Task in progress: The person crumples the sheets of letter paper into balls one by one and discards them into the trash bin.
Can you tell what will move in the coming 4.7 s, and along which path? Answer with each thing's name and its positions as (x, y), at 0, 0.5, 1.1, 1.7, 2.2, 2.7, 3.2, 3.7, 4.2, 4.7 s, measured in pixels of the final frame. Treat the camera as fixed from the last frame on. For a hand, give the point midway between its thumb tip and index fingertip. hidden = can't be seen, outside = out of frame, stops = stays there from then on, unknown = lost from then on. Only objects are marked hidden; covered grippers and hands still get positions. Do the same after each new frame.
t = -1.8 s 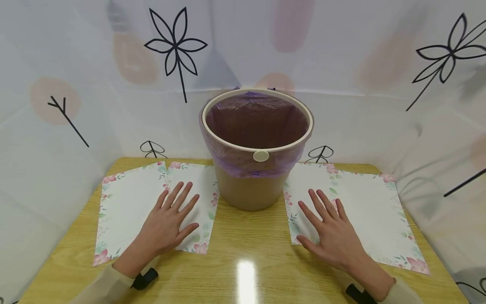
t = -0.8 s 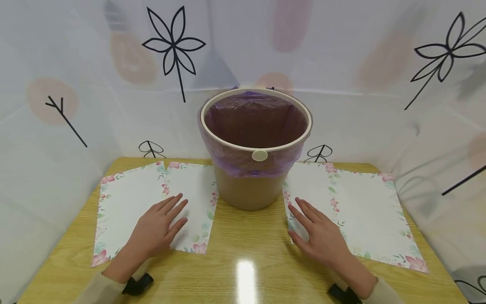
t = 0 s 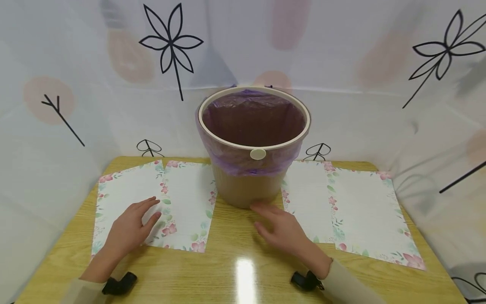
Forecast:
floral-bordered letter paper: (129, 209) (129, 209) (136, 207) (146, 207) (146, 207) (152, 205) (167, 205) (176, 200) (176, 188) (181, 185)
left hand: (165, 209) (161, 212) (169, 213) (181, 213) (182, 216) (182, 211) (190, 202) (205, 213) (198, 220) (185, 212)
right hand: (260, 216) (229, 213) (195, 214) (192, 215) (192, 215) (193, 212) (197, 196) (206, 192) (217, 196) (217, 196)

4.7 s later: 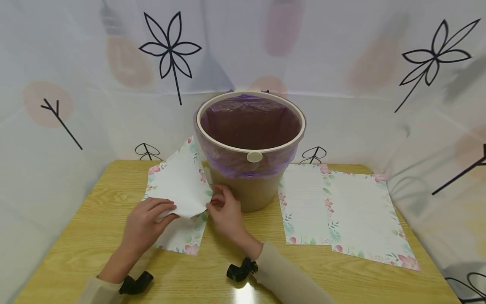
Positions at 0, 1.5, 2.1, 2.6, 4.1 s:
floral-bordered letter paper: (179, 187) (192, 198) (192, 199) (190, 206) (190, 213)
left hand: (183, 215) (200, 203) (196, 208) (193, 207) (196, 215)
right hand: (215, 198) (205, 212) (205, 208) (202, 208) (204, 220)

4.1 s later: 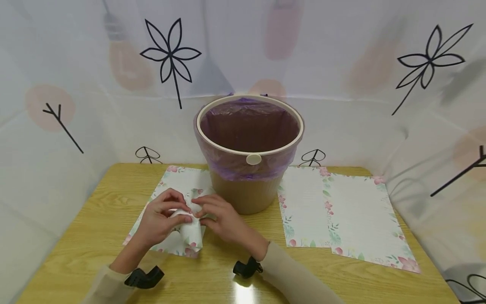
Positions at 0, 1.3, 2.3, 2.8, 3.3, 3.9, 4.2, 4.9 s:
floral-bordered letter paper: (190, 215) (190, 209) (190, 207) (189, 205) stops
left hand: (196, 217) (196, 215) (191, 212) (190, 215) (194, 213) (196, 204) stops
right hand: (204, 222) (205, 213) (205, 204) (198, 208) (198, 208) (200, 210) (202, 213) (205, 218)

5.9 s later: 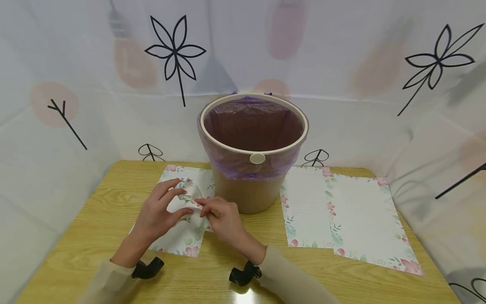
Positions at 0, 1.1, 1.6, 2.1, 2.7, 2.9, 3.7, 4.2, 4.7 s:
floral-bordered letter paper: (188, 205) (193, 211) (194, 214) (194, 212) (196, 213) (197, 214) (201, 215) stops
left hand: (195, 202) (192, 206) (192, 209) (190, 207) (191, 210) (193, 209) (198, 207) (201, 211) (202, 208)
right hand: (208, 215) (202, 206) (206, 208) (205, 206) (205, 205) (206, 206) (209, 206) stops

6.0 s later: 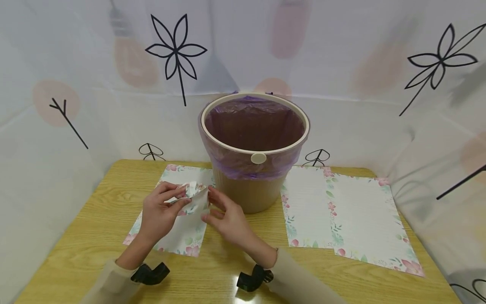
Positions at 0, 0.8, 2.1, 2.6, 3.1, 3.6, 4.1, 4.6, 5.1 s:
floral-bordered letter paper: (194, 199) (199, 200) (202, 199) (199, 200) (200, 201) (207, 199) stops
left hand: (195, 196) (202, 198) (208, 204) (207, 200) (208, 201) (209, 201) (209, 202) (203, 215) (210, 203)

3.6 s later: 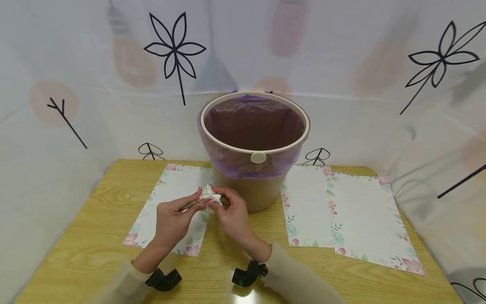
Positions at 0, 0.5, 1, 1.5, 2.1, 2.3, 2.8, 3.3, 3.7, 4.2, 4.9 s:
floral-bordered letter paper: (207, 198) (208, 200) (207, 204) (206, 201) (204, 198) (205, 198) (207, 197) (208, 200) (210, 201) (216, 201) (256, 206)
left hand: (209, 201) (208, 202) (203, 215) (210, 202) (207, 198) (208, 200) (209, 199) (206, 200) (210, 202) (207, 194) (203, 151)
right hand: (214, 196) (216, 198) (217, 200) (218, 197) (216, 195) (217, 195) (218, 195) (211, 200) (213, 200) (221, 201) (264, 205)

